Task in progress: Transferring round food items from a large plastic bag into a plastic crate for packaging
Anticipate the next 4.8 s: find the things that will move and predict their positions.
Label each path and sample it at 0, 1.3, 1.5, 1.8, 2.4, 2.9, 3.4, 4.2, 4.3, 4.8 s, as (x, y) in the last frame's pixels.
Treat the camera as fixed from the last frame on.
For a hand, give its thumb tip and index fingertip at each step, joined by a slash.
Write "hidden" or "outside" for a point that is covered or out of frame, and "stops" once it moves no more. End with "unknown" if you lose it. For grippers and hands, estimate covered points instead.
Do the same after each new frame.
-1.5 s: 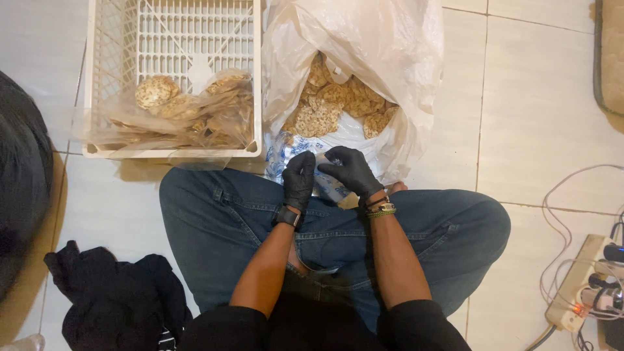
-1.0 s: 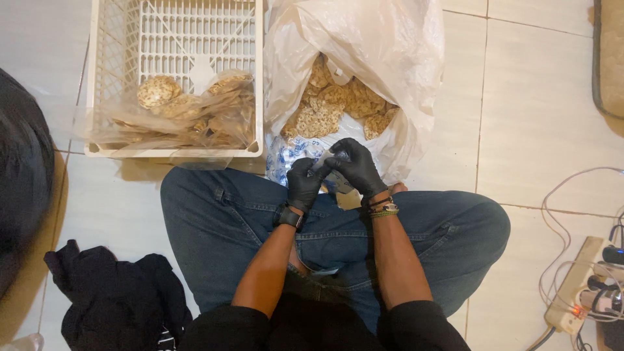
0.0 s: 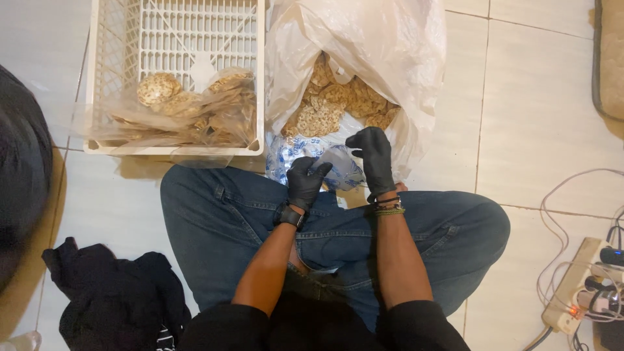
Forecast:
small clear plastic bag: hidden hidden hidden hidden hidden (343, 161) (407, 127) (341, 158) (337, 166) (335, 168)
left hand: (330, 164)/(320, 163) (331, 164)/(321, 163) (329, 163)/(318, 162) (330, 165)/(320, 163) (330, 164)/(321, 163) (330, 165)/(320, 163) (338, 171)/(328, 162) (338, 197)/(337, 174) (339, 194)/(335, 182) (329, 181)/(330, 180)
right hand: (364, 131)/(359, 135) (364, 133)/(366, 130) (340, 151)/(356, 123) (327, 173)/(337, 134) (360, 137)/(361, 136) (347, 150)/(347, 145) (389, 130)/(389, 123) (343, 134)/(336, 133) (332, 148)/(333, 146) (330, 154)/(334, 156)

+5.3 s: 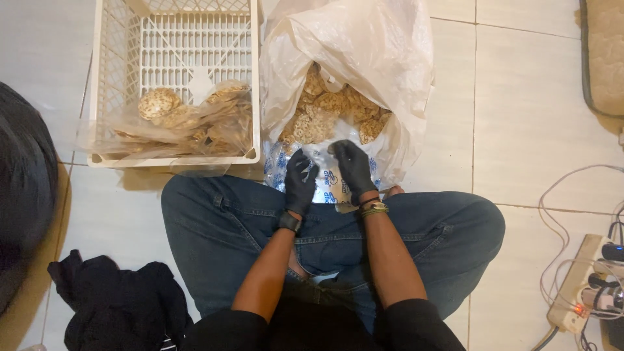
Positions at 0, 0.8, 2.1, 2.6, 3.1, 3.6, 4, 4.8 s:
small clear plastic bag: (322, 156) (317, 144) (326, 160) (328, 163) (325, 173) stops
left hand: (316, 166)/(302, 151) (307, 161)/(311, 156) (313, 162)/(319, 162) (314, 164)/(318, 163) (323, 167)/(316, 155) (318, 164)/(319, 159) stops
right hand: (334, 142)/(330, 144) (342, 135)/(341, 132) (358, 133)/(359, 121) (358, 136)/(352, 140) (328, 155)/(327, 151) (331, 152)/(329, 150) (329, 155)/(332, 153) (333, 149)/(328, 140)

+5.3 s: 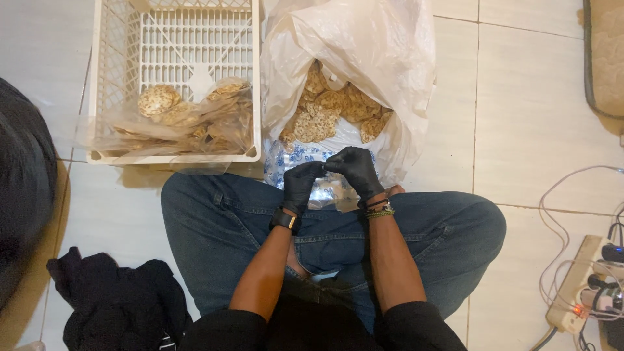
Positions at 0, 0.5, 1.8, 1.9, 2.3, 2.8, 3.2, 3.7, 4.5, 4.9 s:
left hand: (322, 164)/(321, 162) (317, 166)/(314, 161) (319, 161)/(319, 159) (320, 161)/(318, 159) (321, 161)/(317, 154) (312, 161)/(311, 158) (316, 166)/(313, 161) (318, 161)/(316, 158) (314, 164)/(316, 161) (310, 161)/(311, 159)
right hand: (321, 167)/(329, 159) (321, 160)/(324, 156) (322, 162)/(329, 148) (321, 164)/(330, 151) (321, 162)/(329, 151) (327, 157)/(332, 146) (324, 161)/(328, 149) stops

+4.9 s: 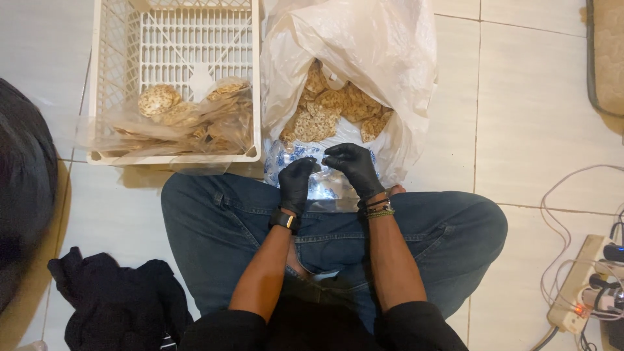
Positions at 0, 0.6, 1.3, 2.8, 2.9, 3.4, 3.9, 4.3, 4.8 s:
small clear plastic bag: (326, 179) (313, 161) (315, 153) (319, 144) (325, 146) (331, 152) (311, 158) (311, 161) (319, 164)
left hand: (311, 161)/(311, 159) (309, 160)/(302, 163) (320, 164)/(313, 157) (321, 172)/(320, 169) (326, 176)/(325, 172) (336, 186)/(334, 186) (306, 157)/(309, 142) (291, 149)/(307, 139) (278, 159)/(289, 161)
right hand: (320, 159)/(326, 149) (322, 151)/(321, 161) (318, 156)/(315, 155) (310, 154)/(308, 168) (318, 162)/(316, 160) (319, 164)/(334, 138) (330, 190)/(338, 178) (330, 194)/(352, 178) (263, 185)/(275, 170)

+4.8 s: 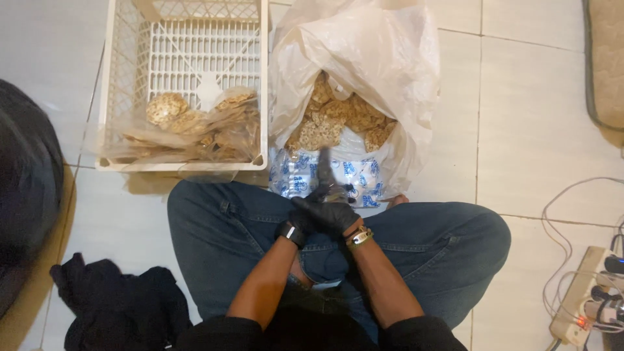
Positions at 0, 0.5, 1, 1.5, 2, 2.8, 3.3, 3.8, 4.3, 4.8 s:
small clear plastic bag: (324, 174) (321, 184) (305, 157) (302, 164) (295, 164) (295, 163) (298, 164) (307, 162) (304, 167) (302, 160)
left hand: (282, 167)/(293, 169) (300, 176)/(319, 177) (267, 154)/(293, 156) (272, 164)/(300, 152) (271, 162)/(293, 149) (267, 162)/(291, 149) (264, 164)/(291, 147) (268, 162)/(292, 154) (265, 159)/(285, 151) (267, 164)/(287, 157)
right hand: (270, 194)/(281, 179) (289, 196)/(289, 187) (377, 142)/(369, 145) (329, 119)/(347, 117) (326, 132)/(319, 122) (318, 138)/(318, 122) (309, 135)/(305, 123) (326, 177)/(335, 164) (330, 164)/(337, 143) (356, 149)/(360, 139)

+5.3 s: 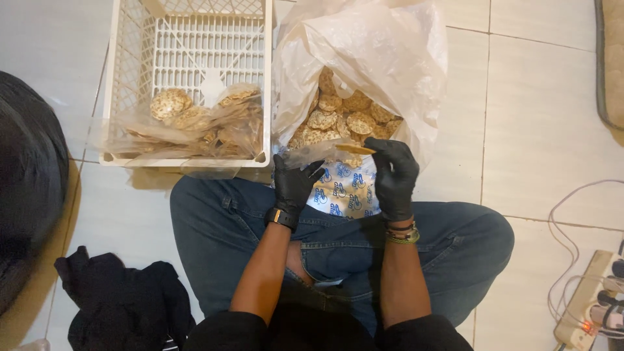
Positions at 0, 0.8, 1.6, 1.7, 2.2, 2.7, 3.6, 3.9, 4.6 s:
round speckled cracker: (355, 149) (307, 160) (304, 148) (306, 150) (298, 144) stops
small bunch of round speckled crackers: hidden hidden hidden hidden hidden (351, 148) (350, 146) (359, 143) (366, 162)
right hand: (372, 148)/(371, 142) (343, 163)/(355, 133) (352, 162)/(369, 139) (356, 163)/(358, 146) (351, 144)/(355, 131) (325, 162)/(332, 146) (344, 144)/(358, 141) (364, 140)/(370, 141) (377, 155)/(380, 159)

